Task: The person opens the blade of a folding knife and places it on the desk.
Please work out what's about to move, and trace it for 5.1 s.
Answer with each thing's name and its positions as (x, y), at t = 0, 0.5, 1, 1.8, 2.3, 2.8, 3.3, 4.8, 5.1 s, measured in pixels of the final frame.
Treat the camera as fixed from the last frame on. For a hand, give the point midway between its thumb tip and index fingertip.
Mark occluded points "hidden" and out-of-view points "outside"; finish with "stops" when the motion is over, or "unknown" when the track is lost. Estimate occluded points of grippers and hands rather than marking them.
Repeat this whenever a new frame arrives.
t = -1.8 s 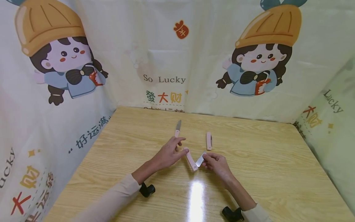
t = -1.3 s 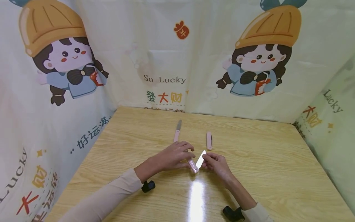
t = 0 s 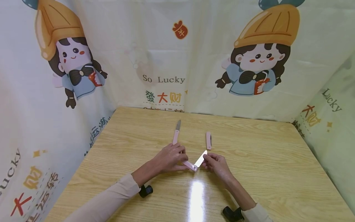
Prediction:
pink folding knife: (194, 168) (194, 167) (193, 165) (192, 162) (192, 159) (194, 153) (192, 146) (190, 138) (189, 137)
left hand: (187, 167) (187, 168) (186, 168) (186, 167) (186, 163) (186, 156) (188, 150) (189, 144) (188, 143)
right hand: (203, 158) (205, 158) (206, 159) (207, 159) (207, 156) (209, 153) (205, 155) (202, 163) (202, 163)

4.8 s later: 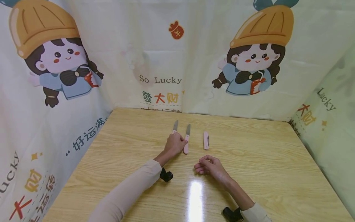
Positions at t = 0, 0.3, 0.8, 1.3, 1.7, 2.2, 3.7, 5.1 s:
pink folding knife: (206, 141) (206, 141) (206, 141) (206, 141) (206, 141) (205, 140) (203, 143) (194, 158)
left hand: (186, 144) (185, 143) (184, 142) (183, 148) (186, 159) (188, 160) (189, 161) (195, 158)
right hand: (199, 163) (199, 163) (199, 163) (199, 159) (205, 147) (206, 142) (204, 143) (198, 150)

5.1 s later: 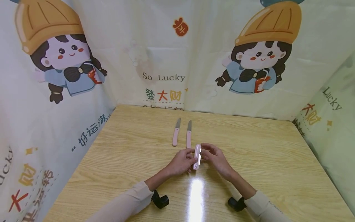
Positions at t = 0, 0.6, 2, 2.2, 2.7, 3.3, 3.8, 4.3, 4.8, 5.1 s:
pink folding knife: (197, 157) (197, 160) (195, 158) (196, 159) (197, 162) (201, 173) (200, 171) (200, 169) (200, 164) (199, 162)
left hand: (198, 156) (197, 160) (195, 157) (195, 158) (194, 153) (196, 168) (194, 167) (192, 167) stops
right hand: (201, 149) (199, 156) (200, 153) (201, 154) (203, 156) (201, 159) (203, 158) (204, 156) (209, 153) (210, 154)

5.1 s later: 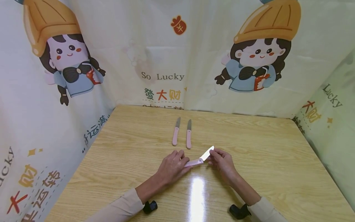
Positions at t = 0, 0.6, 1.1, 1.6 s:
pink folding knife: (199, 162) (197, 159) (202, 153) (201, 150)
left hand: (190, 166) (189, 166) (194, 164) (197, 162)
right hand: (210, 153) (210, 154) (206, 149) (201, 152)

